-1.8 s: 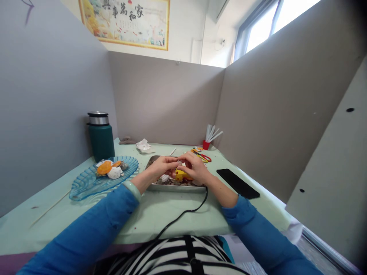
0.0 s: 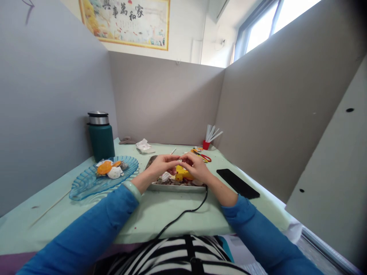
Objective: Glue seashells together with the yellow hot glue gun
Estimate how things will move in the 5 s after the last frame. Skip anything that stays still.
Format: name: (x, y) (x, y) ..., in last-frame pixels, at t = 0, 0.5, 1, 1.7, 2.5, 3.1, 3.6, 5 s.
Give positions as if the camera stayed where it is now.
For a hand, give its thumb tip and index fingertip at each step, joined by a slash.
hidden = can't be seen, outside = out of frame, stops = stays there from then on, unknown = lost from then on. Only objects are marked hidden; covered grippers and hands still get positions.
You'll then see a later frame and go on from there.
yellow hot glue gun: (182, 173) (182, 173) (182, 173) (182, 173) (182, 173) (182, 173) (182, 173) (186, 161)
small grey-brown seashell piece: (180, 160) (179, 160) (178, 160) (178, 161) (178, 161) (180, 161) (179, 161) (171, 155)
left hand: (181, 162)/(182, 160) (181, 163)/(180, 158) (179, 162)/(179, 158) (179, 162)/(178, 159) (179, 161)/(178, 158) (180, 161)/(182, 162) (180, 160)/(180, 165) (171, 154)/(175, 154)
right hand: (180, 163)/(180, 161) (180, 162)/(180, 160) (180, 163)/(181, 163) (179, 166)/(179, 160) (178, 165)/(181, 162) (179, 163)/(182, 166) (179, 165)/(181, 168) (187, 163)/(188, 163)

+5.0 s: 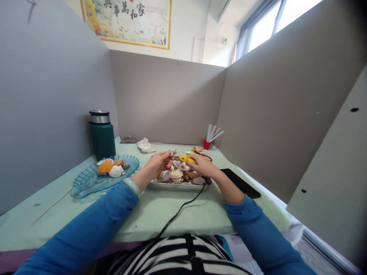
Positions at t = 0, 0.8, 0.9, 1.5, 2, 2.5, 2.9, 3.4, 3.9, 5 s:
yellow hot glue gun: (187, 160) (191, 152) stops

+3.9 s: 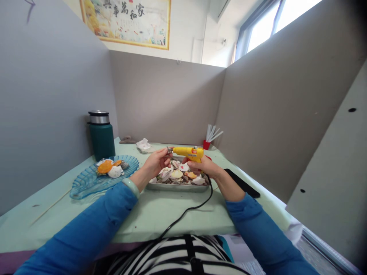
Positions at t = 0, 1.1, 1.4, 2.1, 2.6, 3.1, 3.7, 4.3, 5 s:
yellow hot glue gun: (191, 153) (191, 153) (191, 153) (191, 152) (191, 152) (191, 153) (188, 158) (182, 170) (181, 173)
small grey-brown seashell piece: (170, 152) (170, 153) (170, 152) (170, 152) (170, 152) (170, 152) (164, 151) (172, 153) (179, 160)
left hand: (169, 150)/(174, 150) (170, 150)/(173, 153) (170, 150)/(173, 150) (170, 150)/(173, 151) (170, 150)/(172, 152) (170, 151)/(173, 152) (163, 149)/(167, 148) (173, 152)/(177, 152) (180, 161)/(181, 164)
right hand: (188, 163)/(184, 163) (188, 162)/(184, 163) (188, 163)/(184, 163) (188, 163)/(184, 163) (188, 163)/(184, 163) (188, 163)/(184, 164) (183, 166)/(186, 166) (183, 179)/(186, 168) (179, 166)/(179, 155)

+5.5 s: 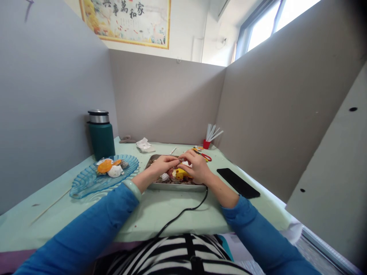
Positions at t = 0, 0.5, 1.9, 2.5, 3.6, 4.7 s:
right hand: (179, 165)/(179, 160) (179, 166)/(179, 160) (183, 161)/(180, 161) (184, 159)/(182, 160) (182, 161)/(183, 162) (180, 164)/(178, 157)

